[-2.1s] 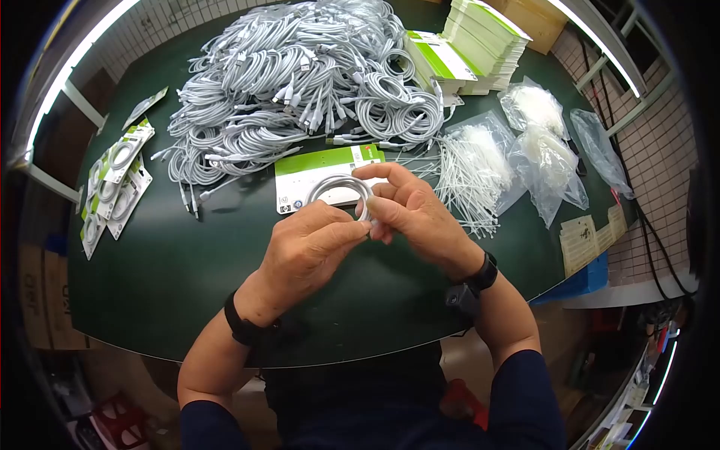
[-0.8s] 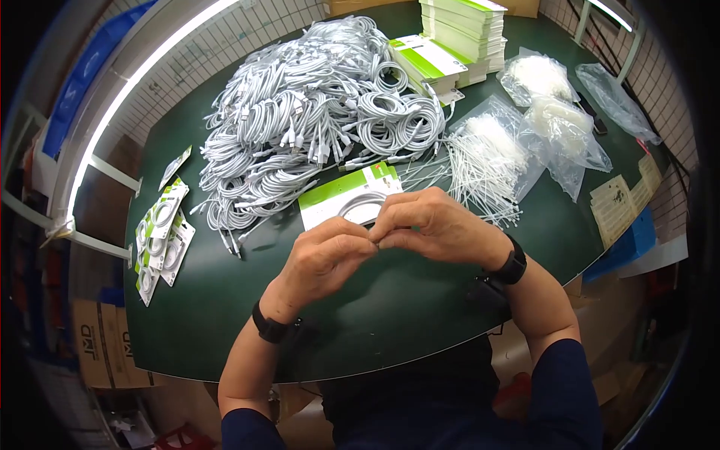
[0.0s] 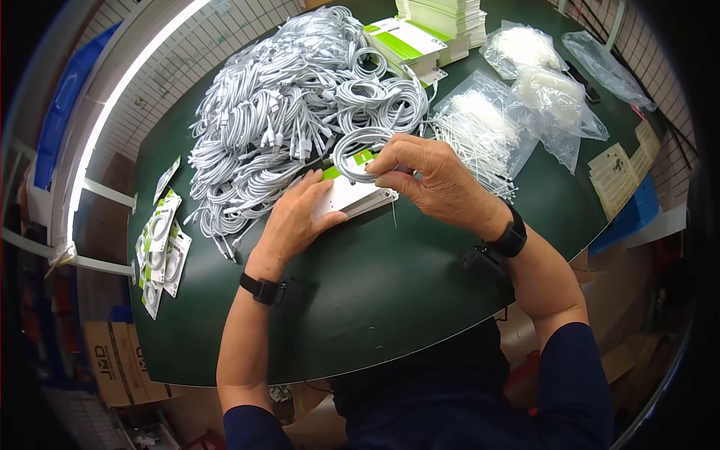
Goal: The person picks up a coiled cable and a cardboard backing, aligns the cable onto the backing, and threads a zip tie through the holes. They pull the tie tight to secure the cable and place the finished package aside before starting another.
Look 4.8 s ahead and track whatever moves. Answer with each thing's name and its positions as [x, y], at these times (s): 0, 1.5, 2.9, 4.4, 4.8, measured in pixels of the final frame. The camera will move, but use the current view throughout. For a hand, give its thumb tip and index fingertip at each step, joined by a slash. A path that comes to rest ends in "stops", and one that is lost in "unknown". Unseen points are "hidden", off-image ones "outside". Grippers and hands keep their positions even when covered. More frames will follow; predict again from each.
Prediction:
coiled white USB cable: [364, 155] [326, 225] [326, 230] [288, 216] [290, 216]
green and white backing card: [347, 189] [327, 267] [325, 231] [304, 217] [306, 217]
white zip tie: hidden hidden hidden [398, 189] [390, 203]
left hand: [337, 214]/[327, 178] [317, 263]/[344, 258] [317, 232]/[325, 223] [280, 221]/[278, 211] [283, 220]/[281, 212]
right hand: [380, 183]/[375, 172] [349, 250]/[336, 246] [347, 268]/[333, 252] [415, 178]/[407, 166] [402, 190]/[397, 177]

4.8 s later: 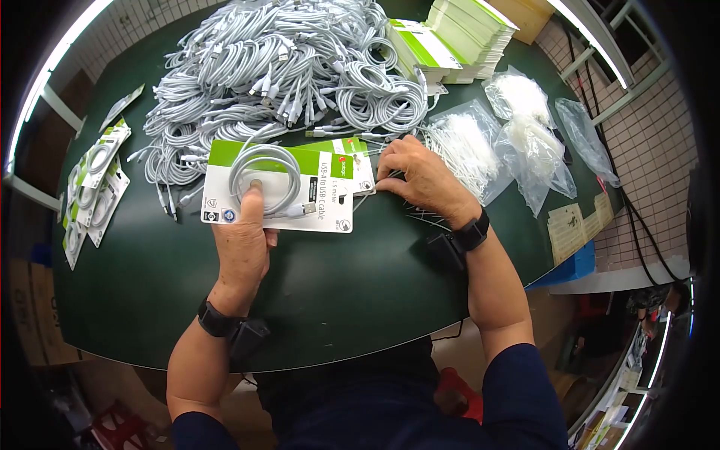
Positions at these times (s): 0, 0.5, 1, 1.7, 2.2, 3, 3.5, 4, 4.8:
coiled white USB cable: [264, 180] [266, 178] [264, 180] [280, 196] [388, 299] [411, 309] [455, 369] [457, 375] [458, 375]
green and white backing card: [278, 187] [276, 185] [277, 187] [288, 199] [363, 293] [372, 305] [390, 343] [388, 347] [386, 349]
white zip tie: [367, 196] [378, 179] [390, 172] [408, 164] [388, 160] [373, 178] [398, 285] [392, 306] [394, 306]
left hand: [255, 183]/[254, 173] [258, 183]/[257, 173] [257, 190]/[252, 177] [270, 205]/[266, 193] [349, 295]/[357, 270] [350, 302]/[366, 284] [366, 334]/[381, 322] [364, 339]/[383, 334] [365, 341]/[385, 332]
right hand: [384, 186]/[382, 172] [392, 173]/[398, 168] [408, 161]/[403, 157] [421, 146]/[423, 131] [392, 177]/[380, 158] [381, 185]/[378, 182] [424, 288]/[408, 263] [414, 326]/[390, 303] [405, 309]/[383, 296]

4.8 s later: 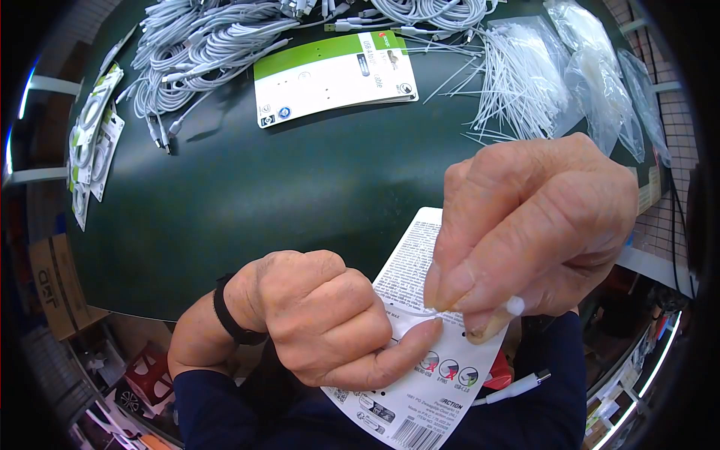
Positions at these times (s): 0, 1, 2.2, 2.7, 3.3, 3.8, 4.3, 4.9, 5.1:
coiled white USB cable: [509, 390] [508, 385] [305, 54] [318, 68] [327, 77] [333, 79] [342, 75] [347, 64] [351, 67]
green and white backing card: [423, 335] [420, 342] [321, 58] [327, 70] [330, 80] [338, 82] [339, 79] [339, 68] [343, 70]
white zip tie: [456, 312] [446, 302] [326, 142] [334, 151] hidden hidden [339, 129] [335, 136] [336, 137]
left hand: [395, 315]/[426, 315] [394, 309]/[423, 305] [292, 66]/[279, 48] [313, 97]/[283, 55] [310, 92]/[298, 66] [315, 93]/[303, 74] [322, 89]/[315, 70] stops
right hand: [477, 328]/[443, 303] [435, 309]/[428, 302] [379, 153]/[372, 127] [374, 132]/[373, 113] [350, 154]/[341, 147] [353, 157]/[355, 153] [352, 148]/[357, 139] [357, 152]/[358, 145] [359, 158]/[357, 150]

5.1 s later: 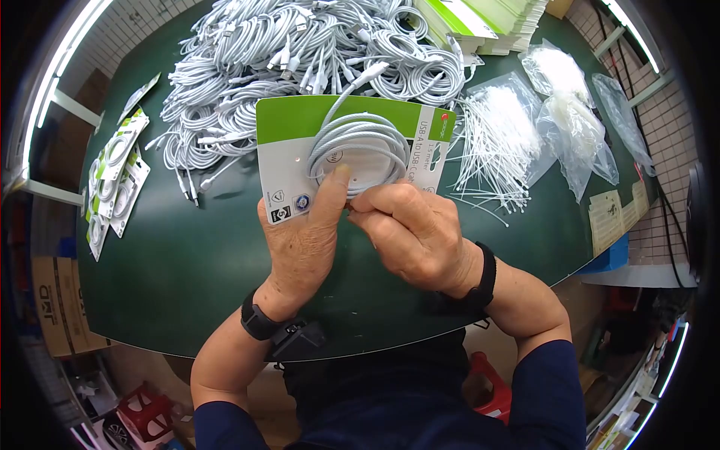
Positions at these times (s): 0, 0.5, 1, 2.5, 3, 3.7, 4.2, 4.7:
coiled white USB cable: [359, 153] [349, 149] [352, 150] [369, 160] [364, 159] [364, 165] [362, 164] [371, 165]
green and white backing card: [353, 155] [348, 149] [350, 149] [369, 161] [364, 159] [358, 160] [356, 159] [365, 161]
white zip tie: [349, 206] [349, 215] [347, 210] [385, 168] [382, 164] [366, 227] stops
left hand: [342, 173]/[334, 155] [334, 163]/[331, 144] [336, 165]/[330, 144] [356, 174]/[357, 160] [350, 170]/[353, 159] [351, 180]/[342, 155] [345, 175]/[347, 163] [355, 189]/[358, 176]
right hand: [365, 221]/[365, 216] [355, 258]/[354, 251] [353, 250]/[351, 247] [380, 185]/[392, 170] [386, 185]/[368, 174] [390, 227]/[372, 217] [387, 209]/[374, 210] [379, 206]/[370, 205]

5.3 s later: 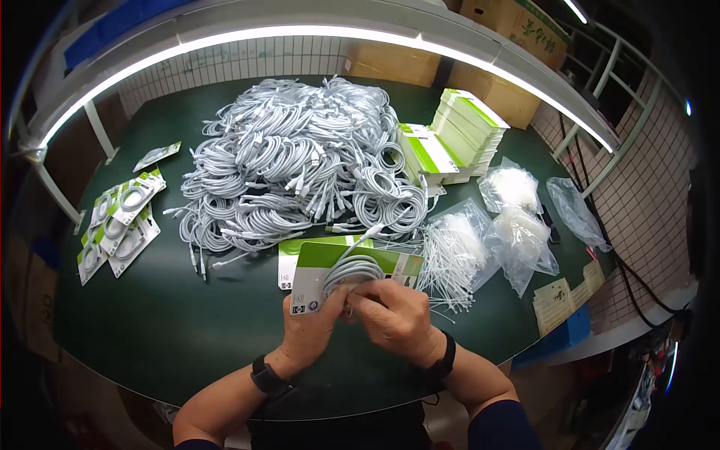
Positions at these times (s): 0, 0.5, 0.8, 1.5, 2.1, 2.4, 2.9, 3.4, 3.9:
coiled white USB cable: [353, 278] [355, 280] [366, 301] [366, 302] [355, 297] [356, 296] [352, 266] [345, 298] [354, 298]
green and white backing card: [353, 277] [358, 278] [370, 298] [368, 301] [364, 294] [363, 290] [357, 265] [350, 291] [353, 292]
left hand: [344, 296]/[351, 287] [347, 288]/[348, 279] [358, 301]/[355, 277] [362, 301]/[356, 274] [356, 302]/[353, 279] [354, 301]/[351, 284] [326, 266]/[315, 244] [330, 300]/[338, 266] [339, 298]/[350, 274]
right hand: [356, 309]/[352, 302] [453, 229]/[453, 222] [394, 293]/[374, 272] [366, 284]/[353, 279] [368, 273]/[361, 273] [379, 262]/[377, 267] [389, 263]/[392, 251] [374, 286]/[374, 269] [368, 287]/[370, 276]

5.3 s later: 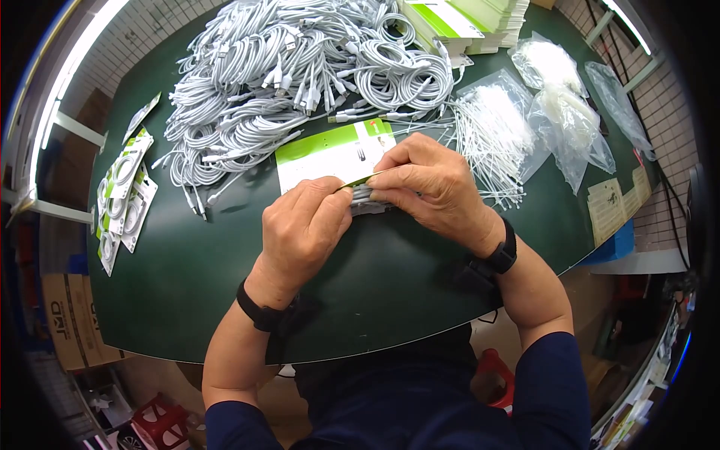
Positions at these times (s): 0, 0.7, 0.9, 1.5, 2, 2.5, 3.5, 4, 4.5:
coiled white USB cable: [366, 199] [362, 209] [364, 211] [375, 221] [395, 236] [397, 243] [397, 238] stops
green and white backing card: [366, 189] [365, 198] [368, 202] [379, 211] [399, 227] [404, 236] [402, 229] stops
white zip tie: hidden [382, 175] [365, 185] [382, 189] [401, 204] [400, 212] [396, 216] hidden hidden
white zip tie: hidden [433, 155] [442, 165] [427, 157] [459, 130] [424, 159] [393, 170] [387, 179] [388, 203]
left hand: [342, 201]/[344, 196] [335, 214]/[337, 207] [338, 216]/[340, 210] [348, 222]/[353, 218] [367, 236]/[374, 233] [372, 243]/[376, 239] [372, 238]/[375, 236] stops
right hand: [381, 195]/[374, 182] [451, 147]/[446, 132] [451, 162]/[447, 146] [440, 133]/[441, 125] [459, 98]/[460, 96] [424, 124]/[421, 121] [386, 176]/[388, 183] [378, 193]/[382, 195] [383, 189]/[380, 197]

